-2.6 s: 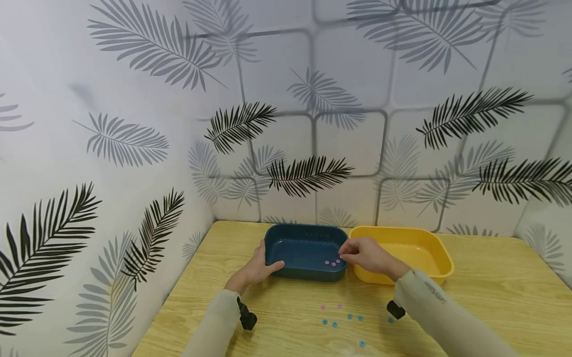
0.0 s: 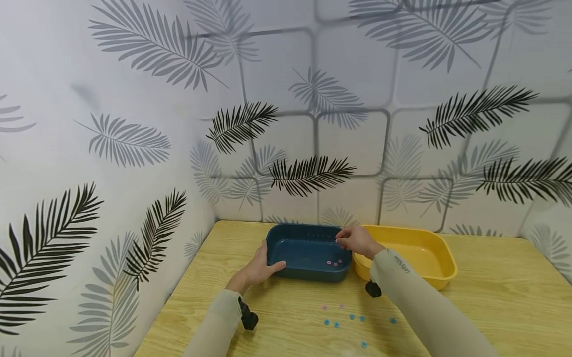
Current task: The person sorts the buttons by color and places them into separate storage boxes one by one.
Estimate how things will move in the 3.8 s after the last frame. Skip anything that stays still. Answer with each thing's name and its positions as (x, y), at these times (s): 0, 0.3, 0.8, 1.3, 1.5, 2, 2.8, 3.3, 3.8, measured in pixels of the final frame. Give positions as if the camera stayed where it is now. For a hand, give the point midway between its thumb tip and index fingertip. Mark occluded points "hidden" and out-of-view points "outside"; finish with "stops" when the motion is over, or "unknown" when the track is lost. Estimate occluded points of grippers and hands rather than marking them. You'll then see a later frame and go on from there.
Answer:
pink button: (338, 242) (339, 256) stops
right hand: (335, 235) (336, 235) (337, 248) (340, 283) (341, 290) (337, 297) (337, 297) (338, 296) (341, 291)

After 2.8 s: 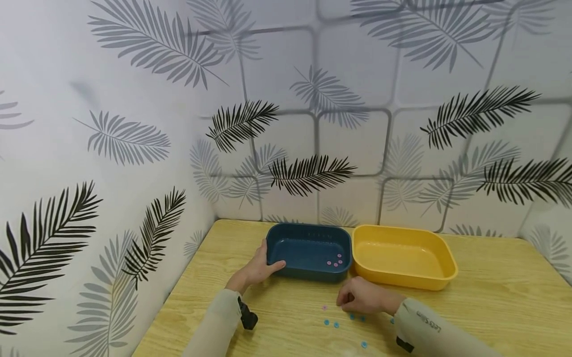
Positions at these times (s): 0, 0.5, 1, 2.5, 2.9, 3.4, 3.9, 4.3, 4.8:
pink button: (341, 306) (341, 306) (344, 300) (340, 261) (337, 256) (336, 252) (335, 248) (334, 245) (332, 243)
right hand: (337, 297) (338, 296) (341, 291) (337, 255) (334, 249) (333, 246) (332, 242) (332, 240) (330, 238)

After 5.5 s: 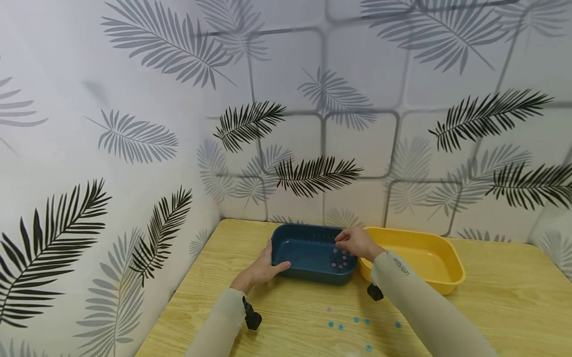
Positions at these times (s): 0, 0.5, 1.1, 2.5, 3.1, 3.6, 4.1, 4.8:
pink button: (329, 309) (329, 309) (329, 309) (329, 309) (328, 310) (328, 309) (330, 310) (338, 289)
right hand: (334, 238) (337, 241) (336, 267) (326, 301) (324, 301) (326, 300) (329, 298) (335, 280)

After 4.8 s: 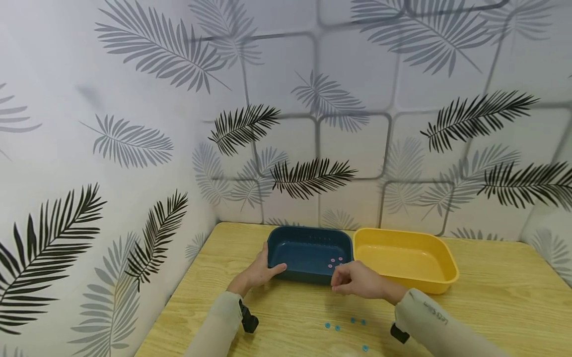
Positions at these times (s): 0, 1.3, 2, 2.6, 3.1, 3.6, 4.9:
pink button: (333, 290) (332, 256) (329, 249) (327, 246) (326, 259) stops
right hand: (331, 281) (329, 250) (326, 243) (325, 240) (325, 240) (335, 248) (414, 249)

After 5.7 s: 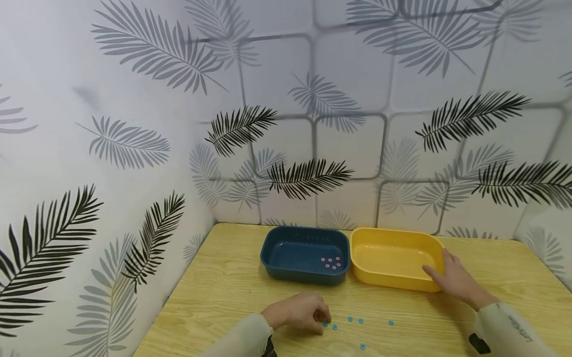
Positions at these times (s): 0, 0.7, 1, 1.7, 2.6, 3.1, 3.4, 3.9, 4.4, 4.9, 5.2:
blue button: (325, 324) (325, 325) (325, 326) (327, 318) (349, 281) (355, 264) (360, 257) (361, 256) (361, 252) (360, 256) (359, 258)
left hand: (324, 316) (324, 315) (323, 315) (325, 308) (348, 272) (354, 257) (358, 251) (359, 250) (359, 246) (357, 241) (357, 246)

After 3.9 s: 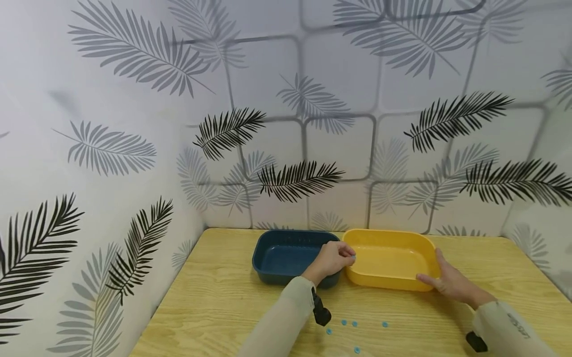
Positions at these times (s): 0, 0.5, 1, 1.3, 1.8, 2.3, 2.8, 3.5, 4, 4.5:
blue button: (329, 331) (329, 331) (329, 331) (329, 331) (329, 331) hidden hidden (332, 332) (332, 331) (336, 317)
left hand: (351, 252) (351, 248) (349, 242) (349, 248) (347, 282) (330, 317) (330, 320) (330, 319) (328, 319) (332, 305)

